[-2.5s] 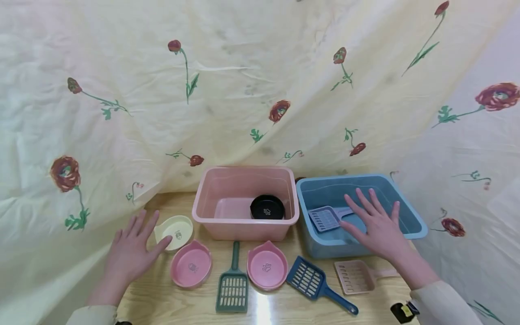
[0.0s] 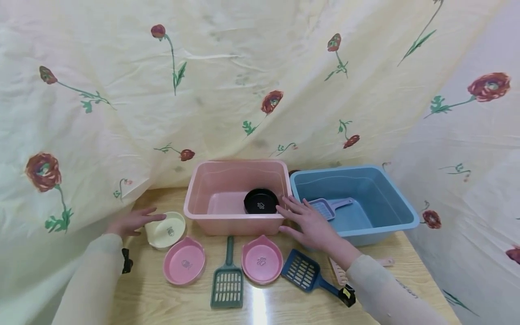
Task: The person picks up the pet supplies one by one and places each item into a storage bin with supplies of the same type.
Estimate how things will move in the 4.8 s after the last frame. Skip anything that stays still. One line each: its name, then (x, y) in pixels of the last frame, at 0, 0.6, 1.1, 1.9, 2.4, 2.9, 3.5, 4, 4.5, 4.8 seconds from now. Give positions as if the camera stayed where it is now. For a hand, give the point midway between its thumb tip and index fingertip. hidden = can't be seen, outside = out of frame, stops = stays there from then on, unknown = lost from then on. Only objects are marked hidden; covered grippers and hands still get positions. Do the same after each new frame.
cream cat-ear pet bowl: (167, 230) (167, 230) (167, 230) (168, 231) (165, 233) (158, 232) (153, 234) (147, 226) (149, 216) (151, 214)
left hand: (168, 213) (169, 217) (168, 222) (164, 225) (161, 226) (154, 222) (150, 219) (146, 209) (148, 197) (151, 193)

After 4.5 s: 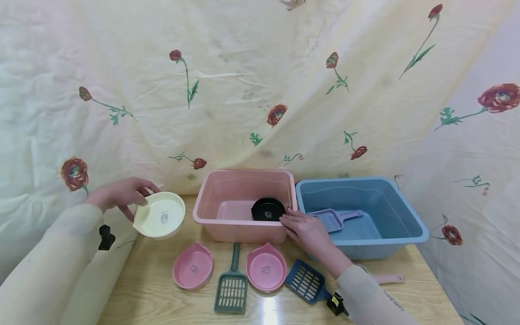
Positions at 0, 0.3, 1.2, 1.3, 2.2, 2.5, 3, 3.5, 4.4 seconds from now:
cream cat-ear pet bowl: (160, 215) (162, 213) (174, 203) (177, 202) (190, 198) (190, 197) (194, 197) (215, 191) (228, 205)
left hand: (161, 199) (164, 196) (178, 187) (180, 186) (195, 182) (196, 181) (198, 179) (220, 175) (237, 190)
right hand: (289, 224) (293, 224) (293, 224) (293, 224) (294, 224) (308, 229) stops

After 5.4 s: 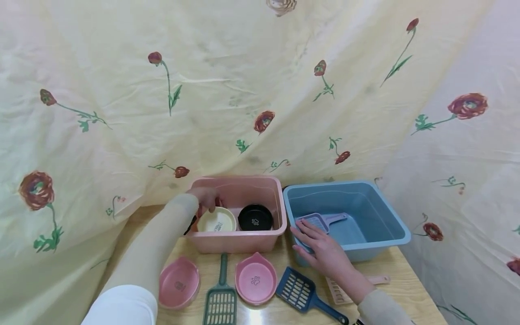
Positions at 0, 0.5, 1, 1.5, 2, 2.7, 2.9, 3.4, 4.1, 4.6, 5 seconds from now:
left hand: (226, 210) (227, 212) (228, 201) (222, 185) (193, 187) (166, 237) (169, 243) (177, 259) (179, 269) stops

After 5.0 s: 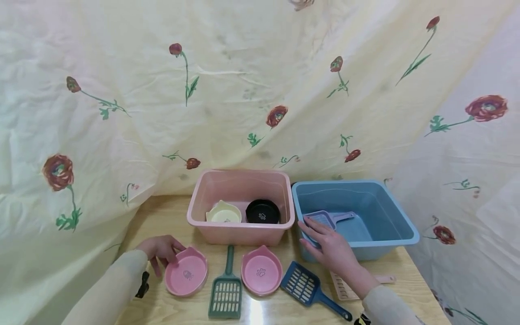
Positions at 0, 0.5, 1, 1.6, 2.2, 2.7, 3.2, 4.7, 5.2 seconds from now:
pink cat-ear pet bowl: (186, 273) (186, 272) (187, 273) (175, 266) (159, 232) (196, 202) (221, 198) (226, 212) (225, 211)
left hand: (190, 259) (191, 258) (190, 259) (178, 250) (169, 215) (203, 184) (228, 183) (232, 196) (233, 187)

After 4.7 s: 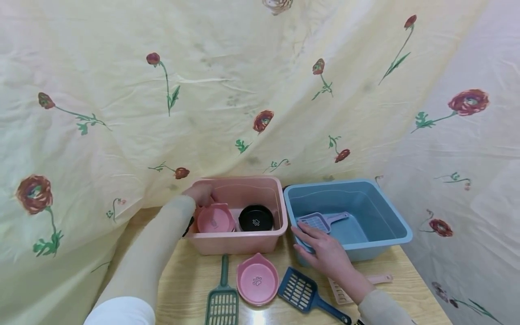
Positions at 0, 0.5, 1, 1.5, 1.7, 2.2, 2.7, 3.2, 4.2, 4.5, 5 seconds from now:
left hand: (222, 204) (222, 195) (208, 194) (202, 213) (202, 221) (201, 227) (203, 223) (207, 231) stops
right hand: (302, 238) (301, 237) (302, 237) (302, 236) (301, 236) (302, 236) (302, 236) (302, 236) (301, 236) (301, 236) (283, 249)

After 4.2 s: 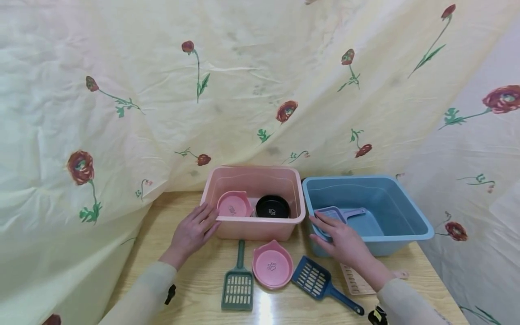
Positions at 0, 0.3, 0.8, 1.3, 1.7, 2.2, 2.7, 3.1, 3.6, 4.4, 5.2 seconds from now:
pink cat-ear pet bowl: (272, 265) (272, 265) (272, 265) (272, 265) (272, 266) (272, 265) (273, 265) (267, 269) (259, 275) stops
dark green litter scoop: (238, 282) (238, 282) (238, 282) (238, 282) (238, 282) (238, 282) (238, 282) (232, 284) (224, 290) stops
right hand: (319, 227) (319, 227) (302, 237) (291, 248) (285, 250) (286, 250) (285, 248) (279, 251) (270, 256) stops

